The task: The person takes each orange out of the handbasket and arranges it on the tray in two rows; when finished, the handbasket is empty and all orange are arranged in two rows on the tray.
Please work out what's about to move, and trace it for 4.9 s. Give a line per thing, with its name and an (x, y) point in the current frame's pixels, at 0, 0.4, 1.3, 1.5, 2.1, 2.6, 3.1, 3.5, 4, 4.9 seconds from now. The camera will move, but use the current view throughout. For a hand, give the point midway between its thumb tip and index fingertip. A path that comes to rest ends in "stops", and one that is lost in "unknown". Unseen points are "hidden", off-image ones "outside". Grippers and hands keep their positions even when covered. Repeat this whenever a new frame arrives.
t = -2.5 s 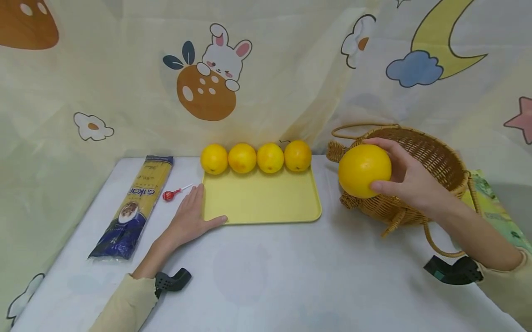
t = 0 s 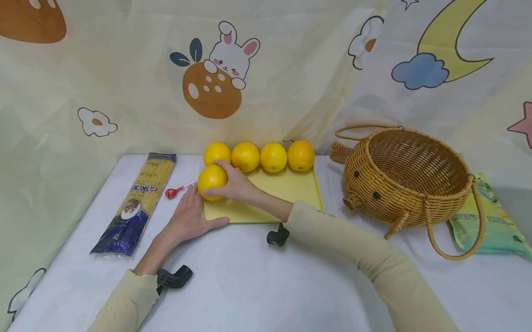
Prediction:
orange: hidden hidden hidden hidden hidden hidden hidden hidden (384, 170) (417, 178)
right hand: (209, 176) (215, 176) (320, 222) (334, 211) (380, 155) (369, 168) (367, 174) (366, 176) (369, 165) (428, 175)

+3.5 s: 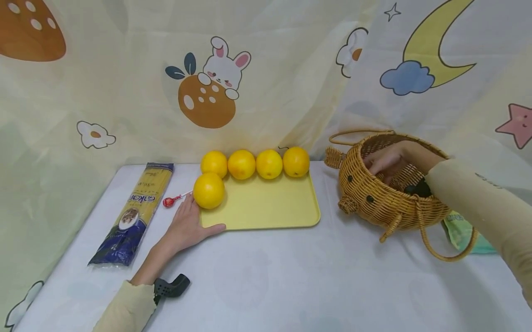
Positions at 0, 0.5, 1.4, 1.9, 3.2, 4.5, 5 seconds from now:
orange: hidden (377, 173) (406, 180) (365, 202) (272, 202) (245, 184) (242, 184)
right hand: (361, 179) (362, 169) (417, 177) (374, 201) (276, 195) (251, 174) (242, 171)

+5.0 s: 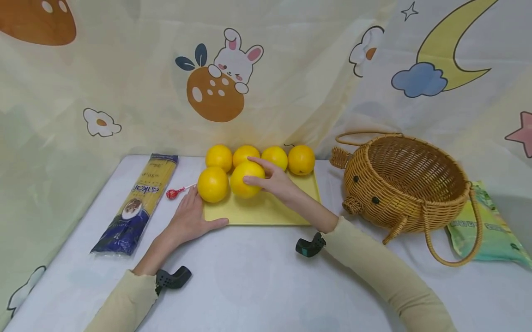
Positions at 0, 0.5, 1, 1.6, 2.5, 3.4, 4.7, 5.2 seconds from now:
right hand: (248, 167) (242, 175) (269, 186) (339, 210) (392, 140) (380, 163) (379, 193) (382, 203)

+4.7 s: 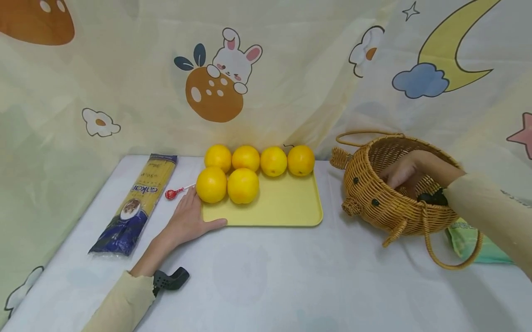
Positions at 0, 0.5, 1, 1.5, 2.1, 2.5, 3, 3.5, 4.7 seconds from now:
orange: hidden hidden hidden hidden (399, 135) (373, 135) (313, 169) (288, 174) (275, 186)
right hand: (380, 195) (383, 205) (376, 193) (368, 173) (407, 120) (381, 126) (315, 159) (287, 164) (279, 175)

